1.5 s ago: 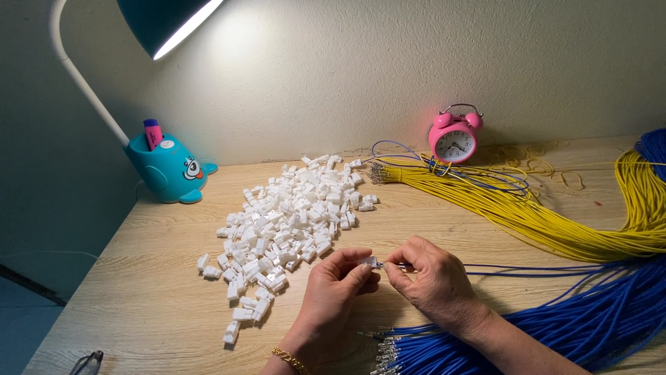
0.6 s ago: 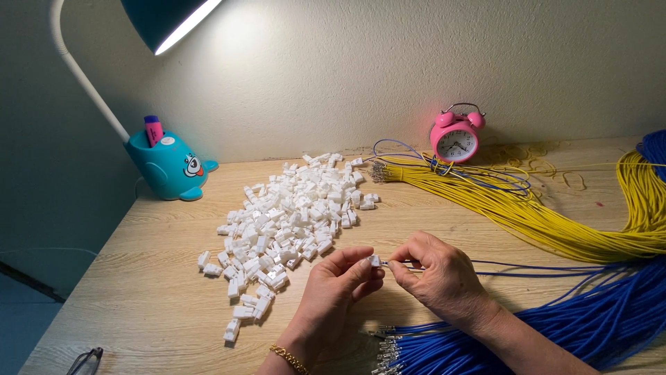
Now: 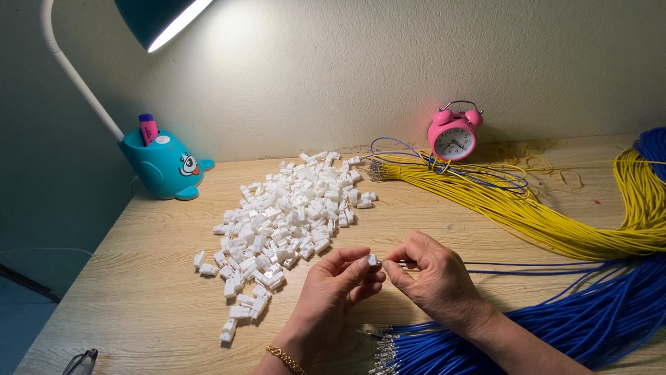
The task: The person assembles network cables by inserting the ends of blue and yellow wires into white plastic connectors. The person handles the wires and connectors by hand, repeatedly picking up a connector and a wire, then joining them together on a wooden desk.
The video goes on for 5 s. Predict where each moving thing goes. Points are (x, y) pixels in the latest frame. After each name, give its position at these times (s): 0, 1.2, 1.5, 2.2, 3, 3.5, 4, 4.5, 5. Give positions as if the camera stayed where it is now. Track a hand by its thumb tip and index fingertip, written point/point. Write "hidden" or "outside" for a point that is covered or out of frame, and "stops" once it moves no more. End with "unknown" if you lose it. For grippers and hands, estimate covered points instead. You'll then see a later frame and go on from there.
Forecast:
white plastic connector: (373, 259) (371, 259) (374, 260) (372, 260) (372, 261) (370, 245) (365, 240) stops
single blue wire: (489, 264) (491, 264) (491, 263) (493, 267) (495, 267) (491, 265) (461, 267) stops
left hand: (368, 262)/(368, 254) (367, 260)/(367, 252) (367, 262)/(368, 254) (368, 263)/(368, 252) (368, 263)/(370, 254) (343, 250)/(345, 233) (326, 250)/(334, 234) (321, 262)/(329, 255) (317, 265)/(326, 264)
right hand: (385, 265)/(388, 267) (391, 261)/(393, 265) (390, 264)/(393, 266) (386, 262)/(390, 265) (389, 262)/(398, 270) (403, 250)/(401, 236) unknown

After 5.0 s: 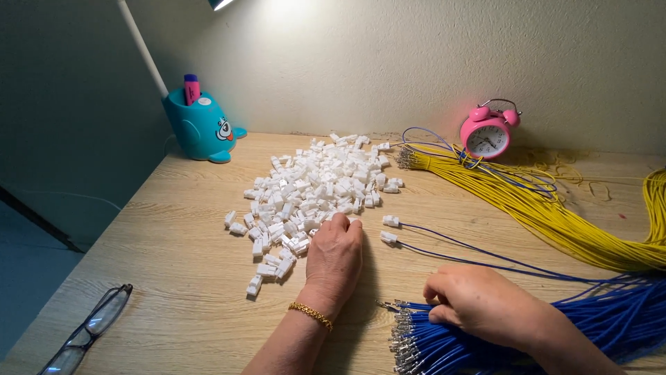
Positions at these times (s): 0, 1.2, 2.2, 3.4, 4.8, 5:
small bunch of blue wires: (432, 309) (440, 239) (479, 275) (416, 244) (426, 234) (428, 231)
left hand: (341, 238)/(351, 239) (439, 294)/(418, 272) (410, 272)/(404, 276) (411, 310)/(401, 312) (395, 240)/(396, 241) (375, 244)/(383, 227)
right hand: (430, 320)/(430, 305) (430, 243)/(433, 255) (497, 290)/(497, 286) (412, 254)/(425, 263) (416, 244)/(414, 248) (419, 241)/(416, 244)

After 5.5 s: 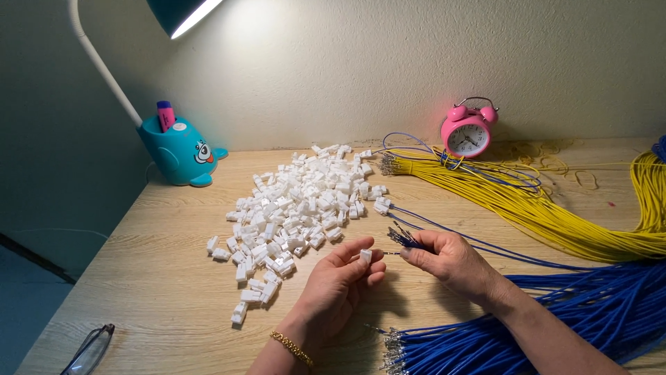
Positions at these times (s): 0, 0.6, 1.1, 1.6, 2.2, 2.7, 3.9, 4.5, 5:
small bunch of blue wires: (410, 243) (410, 246) (409, 249) (414, 246) (412, 249) (409, 251) (407, 253) (409, 246) (414, 223)
white plastic connector: (365, 256) (373, 257) (379, 260) (374, 257) (377, 261) (382, 260) (388, 262) (384, 263) (387, 204)
left hand: (369, 257)/(372, 241) (382, 266)/(378, 247) (377, 261)/(379, 248) (371, 261)/(367, 241) (378, 264)/(371, 243) (380, 260)/(372, 245) (382, 261)/(375, 248) (383, 255)/(378, 246) (337, 236)/(336, 225)
right hand: (401, 254)/(393, 253) (402, 258)/(399, 264) (399, 260)/(397, 265) (402, 256)/(409, 264) (399, 259)/(413, 269) (397, 259)/(411, 271) (392, 262)/(400, 275) (399, 253)/(410, 262) (410, 232)/(413, 242)

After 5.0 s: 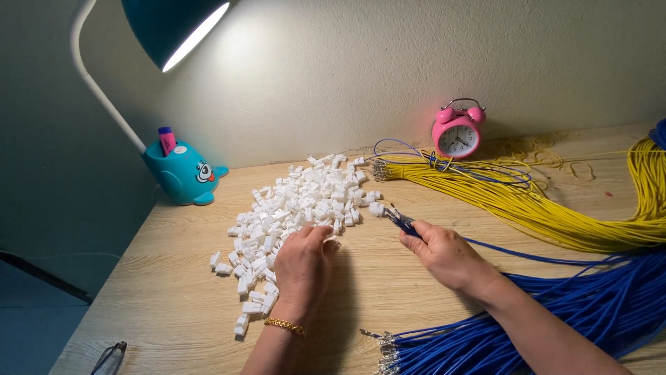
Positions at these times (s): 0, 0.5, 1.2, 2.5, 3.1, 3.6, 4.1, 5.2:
small bunch of blue wires: (406, 226) (402, 229) (402, 249) (405, 240) (405, 236) (406, 240) (404, 247) (398, 234)
white plastic connector: hidden hidden hidden (363, 256) (367, 257) (372, 258) (380, 260) (383, 231)
left hand: (334, 243)/(332, 233) (351, 246)/(365, 235) (382, 257)/(383, 267) (372, 262)/(366, 242) (375, 262)/(366, 253) (370, 257)/(368, 252) (378, 262)/(374, 257) (358, 218)/(354, 210)
right hand: (402, 235)/(406, 245) (403, 242)/(395, 251) (395, 262)/(397, 273) (399, 253)/(405, 265) (400, 251)/(410, 263) (398, 251)/(405, 264) (394, 255)/(406, 268) (396, 249)/(403, 262)

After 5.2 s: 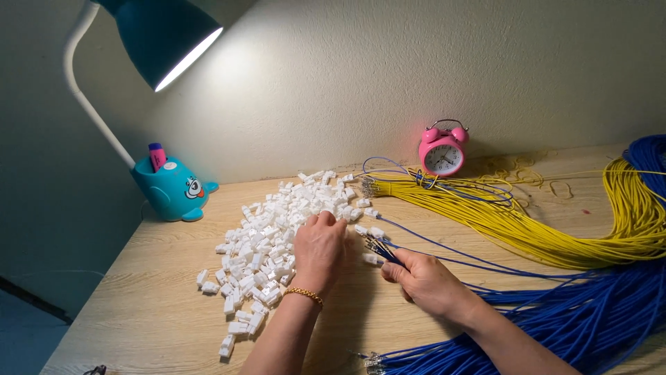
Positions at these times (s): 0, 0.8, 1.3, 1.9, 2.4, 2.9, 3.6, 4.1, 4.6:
small bunch of blue wires: (385, 252) (386, 247) (384, 262) (387, 257) (398, 253) stops
white plastic connector: hidden hidden hidden hidden hidden (356, 264) (363, 267) (368, 269) (369, 269)
left hand: (347, 236)/(343, 228) (354, 246)/(354, 240) (364, 264)/(366, 265) (365, 268)/(368, 266) (367, 267)/(370, 262) (361, 269)/(353, 249) (364, 268)/(357, 262) (362, 268)/(361, 263) (364, 269)/(362, 265)
right hand: (383, 268)/(390, 280) (389, 259)/(382, 268) (384, 273)/(384, 287) (384, 271)/(382, 282) (385, 265)/(385, 270) (386, 268)/(390, 274) (386, 267)/(396, 277) stops

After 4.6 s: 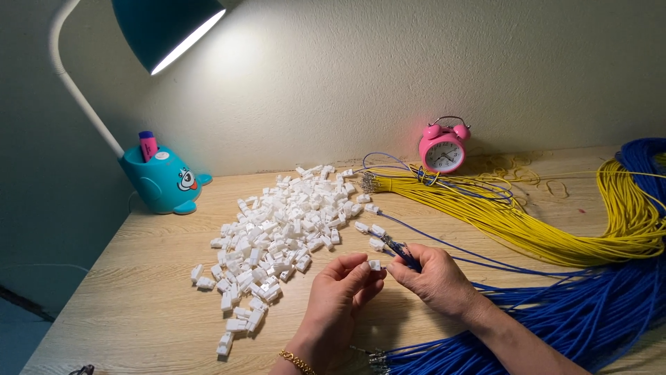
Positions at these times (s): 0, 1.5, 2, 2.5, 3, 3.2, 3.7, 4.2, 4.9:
small bunch of blue wires: (403, 253) (409, 255) (406, 258) (421, 224) (399, 242) (393, 250) (389, 261) (401, 255) (444, 212)
white plastic connector: (375, 266) (376, 265) (383, 268) (367, 264) (376, 246) (377, 244) (379, 239) (379, 239) hidden
left hand: (368, 265)/(366, 261) (370, 265)/(365, 260) (374, 269)/(369, 263) (361, 263)/(360, 258) (366, 264)/(362, 247) (369, 258)/(367, 247) (371, 262)/(373, 263) (369, 262)/(369, 268) (399, 266)/(403, 264)
right hand: (389, 266)/(397, 275) (393, 270)/(401, 276) (387, 268)/(397, 277) (410, 238)/(405, 248) (396, 256)/(390, 265) (391, 265)/(386, 273) (387, 273)/(380, 280) (390, 264)/(400, 276) (438, 221)/(431, 235)

